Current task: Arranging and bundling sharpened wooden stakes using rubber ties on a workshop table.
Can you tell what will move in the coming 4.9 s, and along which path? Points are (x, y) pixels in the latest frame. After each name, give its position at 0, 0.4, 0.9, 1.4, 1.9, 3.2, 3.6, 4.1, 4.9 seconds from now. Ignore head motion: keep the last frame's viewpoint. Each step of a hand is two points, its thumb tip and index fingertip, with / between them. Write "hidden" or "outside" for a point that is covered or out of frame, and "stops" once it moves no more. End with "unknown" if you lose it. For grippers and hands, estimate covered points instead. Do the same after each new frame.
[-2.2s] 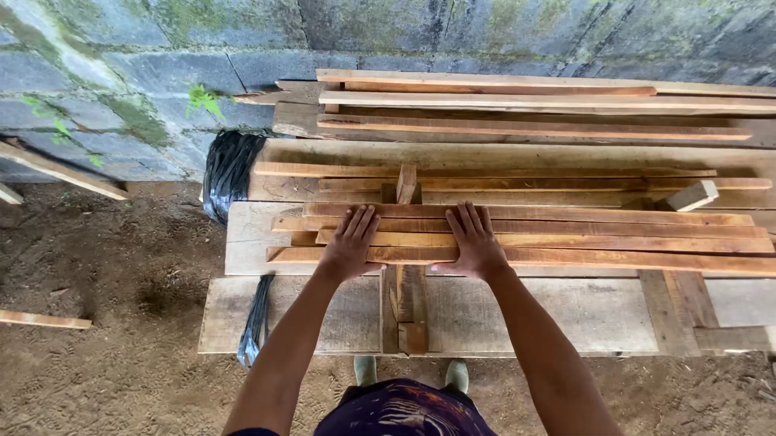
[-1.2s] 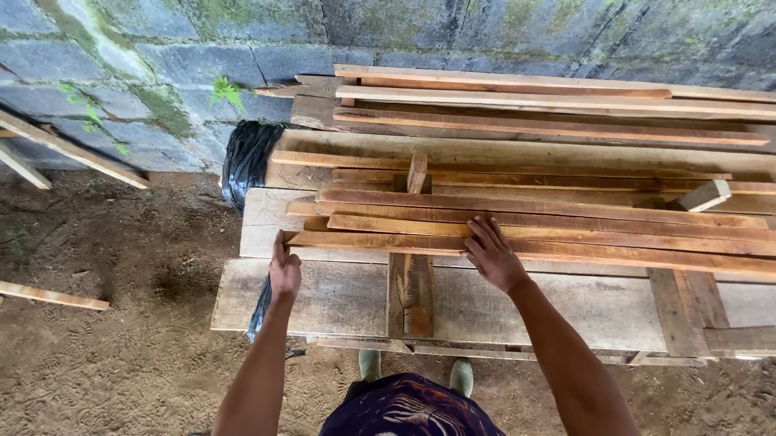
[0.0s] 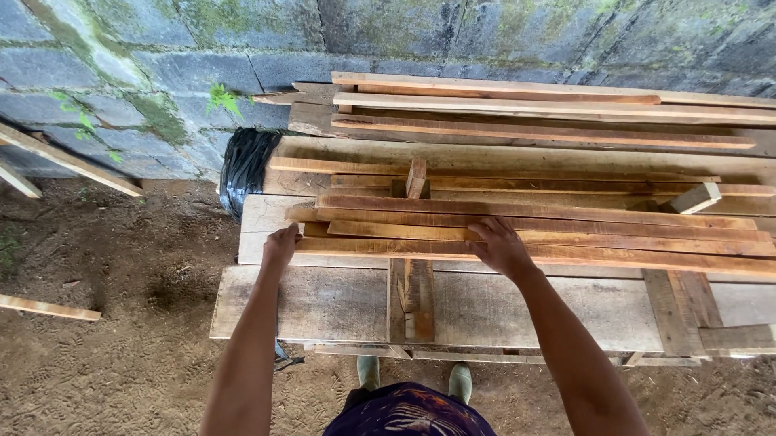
stacked pair of golden wooden stakes: (548, 239) (548, 237) (542, 234) (540, 235) (524, 235) (526, 246) (521, 240) stops
left hand: (303, 228)/(302, 235) (310, 232)/(309, 234) (306, 228)/(307, 233) (285, 230)/(295, 219) (291, 232)/(298, 225) (294, 246)/(294, 248) (293, 233)/(288, 219) (290, 218)/(284, 214) (289, 224)/(293, 212)
right hand: (468, 243)/(469, 228) (467, 240)/(469, 228) (458, 239)/(467, 224) (456, 236)/(462, 224) (433, 237)/(440, 225) (431, 250)/(433, 243) (432, 240)/(429, 225) (456, 225)/(453, 218) (453, 227)/(461, 213)

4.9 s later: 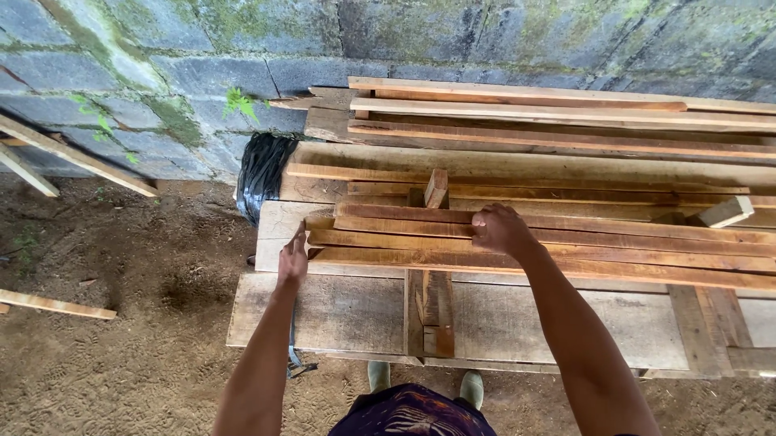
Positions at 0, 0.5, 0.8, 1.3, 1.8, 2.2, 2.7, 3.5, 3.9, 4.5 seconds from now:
stacked pair of reddish-brown wooden stakes: (555, 224) (555, 224) (555, 224) (563, 223) (565, 225) (566, 225) (571, 229) (554, 226) (549, 225) (545, 222)
left hand: (304, 236)/(308, 223) (311, 234)/(316, 223) (312, 235)/(317, 228) (315, 229)/(316, 213) (347, 213)/(351, 212) (349, 208)/(348, 216) (349, 214)/(350, 214) (329, 216)/(331, 215) (319, 213)/(322, 213) (311, 220)/(316, 216)
right hand: (470, 241)/(478, 226) (453, 240)/(461, 226) (452, 240)/(459, 224) (460, 228)/(461, 210) (451, 225)/(455, 208) (460, 230)/(461, 213) (461, 231)/(462, 215) (433, 228)/(441, 211) (429, 223)/(438, 217) (413, 219)/(425, 217)

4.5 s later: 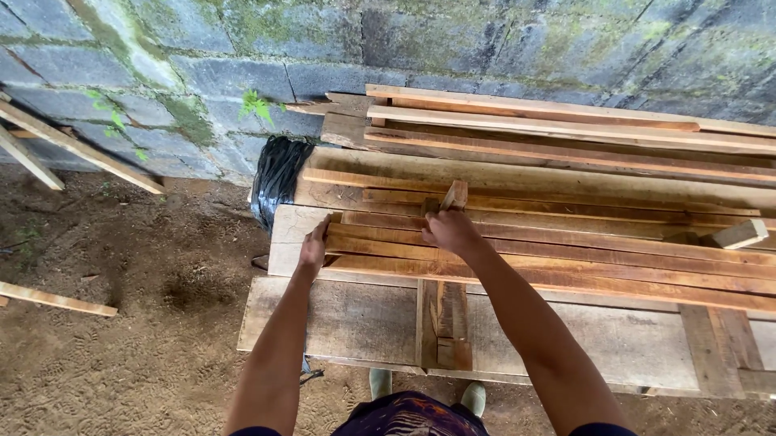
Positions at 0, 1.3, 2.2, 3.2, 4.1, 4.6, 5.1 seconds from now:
long sharpened wooden stake with greenish tip: (582, 282) (583, 281) (597, 285) (594, 284) (589, 300) (579, 324) (587, 336)
stacked pair of brown stakes, one pointed: (550, 249) (549, 250) (540, 254) (541, 248) (533, 248) stops
stacked pair of reddish-brown wooden stakes: (558, 237) (550, 235) (538, 240) (541, 234) (534, 235) stops
left hand: (322, 225)/(326, 221) (410, 281)/(414, 224) (487, 291)/(501, 236) (482, 289)/(508, 238) (467, 287)/(499, 255) (460, 322)/(470, 306) (486, 341)/(480, 321)
right hand: (424, 229)/(436, 227) (495, 284)/(517, 235) (526, 295)/(522, 248) (648, 296)/(652, 256) (650, 319)/(654, 278) (647, 333)/(646, 325) (645, 360)/(649, 337)

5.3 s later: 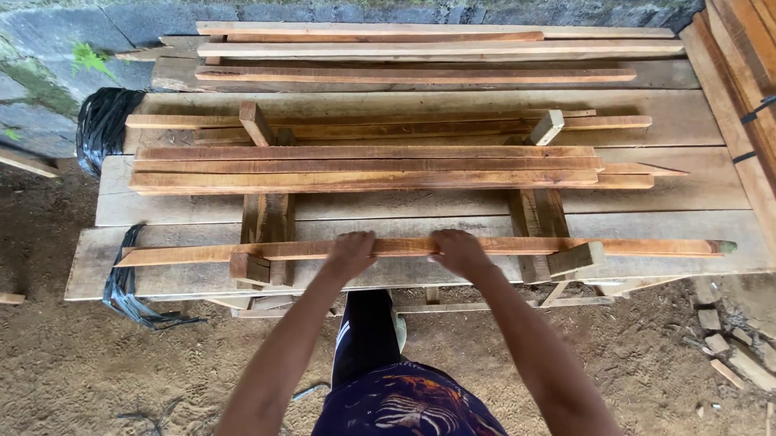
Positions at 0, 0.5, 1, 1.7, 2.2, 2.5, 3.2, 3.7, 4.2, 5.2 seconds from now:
stacked pair of golden wooden stakes: (365, 180) (365, 180) (365, 180) (365, 180) (364, 181) (365, 186) (370, 188) (370, 192) (366, 218) (367, 235)
left hand: (373, 260)/(369, 242) (373, 262)/(372, 242) (329, 267)/(321, 251) (351, 200)/(341, 207) (333, 183)/(329, 185) (332, 184)/(330, 191) (322, 184)/(315, 184) (322, 189)/(316, 190) (317, 219)/(315, 218) (393, 239)/(384, 232)
right hand: (434, 259)/(436, 240) (444, 260)/(441, 239) (473, 261)/(477, 246) (464, 194)/(472, 202) (484, 167)/(480, 180) (485, 173)/(483, 185) (476, 179)/(479, 178) (476, 184)/(478, 189) (479, 212)/(483, 216) (413, 234)/(418, 232)

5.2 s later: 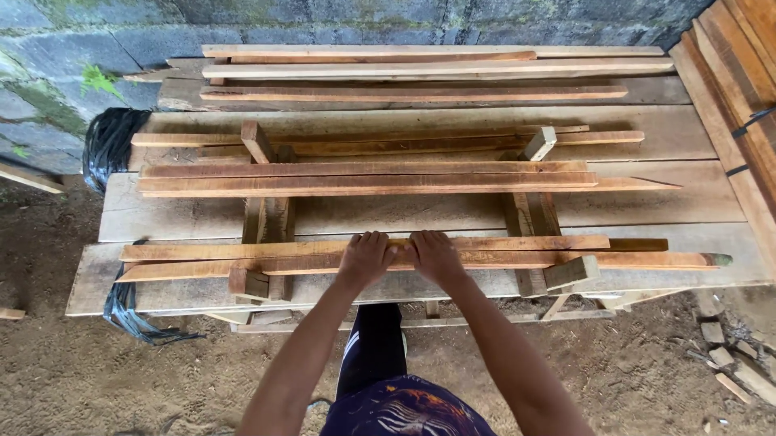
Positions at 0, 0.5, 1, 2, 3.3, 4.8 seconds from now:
stacked pair of brown stakes, one pointed: (369, 183) (369, 183) (369, 183) (365, 177) (364, 206) (366, 231)
left hand: (391, 251)/(382, 244) (309, 245)/(305, 250) (312, 237)/(304, 247) (322, 176)/(323, 174) (331, 205)/(318, 204) (323, 235)/(322, 236)
right hand: (411, 246)/(416, 244) (477, 237)/(489, 242) (479, 230)/(492, 241) (476, 167)/(476, 168) (464, 196)/(471, 202) (445, 227)/(455, 229)

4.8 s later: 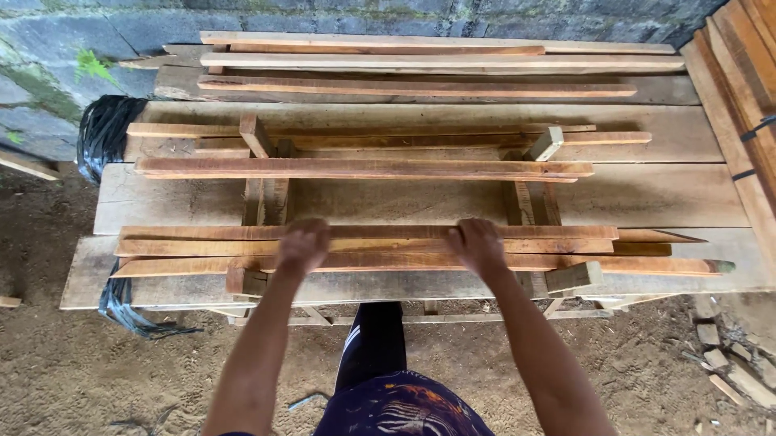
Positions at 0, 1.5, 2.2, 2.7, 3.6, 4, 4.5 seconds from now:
stacked pair of reddish-brown wooden stakes: (365, 168) (365, 168) (367, 168) (367, 169) (369, 208) (367, 219) (366, 222)
left hand: (325, 235)/(324, 236) (304, 212)/(301, 226) (322, 163)/(306, 164) (323, 165)/(305, 165) (320, 206)/(307, 206) (319, 217)/(307, 217) (377, 224)/(363, 220)
right hand: (450, 231)/(460, 233) (469, 214)/(475, 223) (458, 168)/(466, 159) (456, 170)/(468, 164) (465, 207)/(474, 212) (462, 221)/(473, 223) (406, 229)/(418, 221)

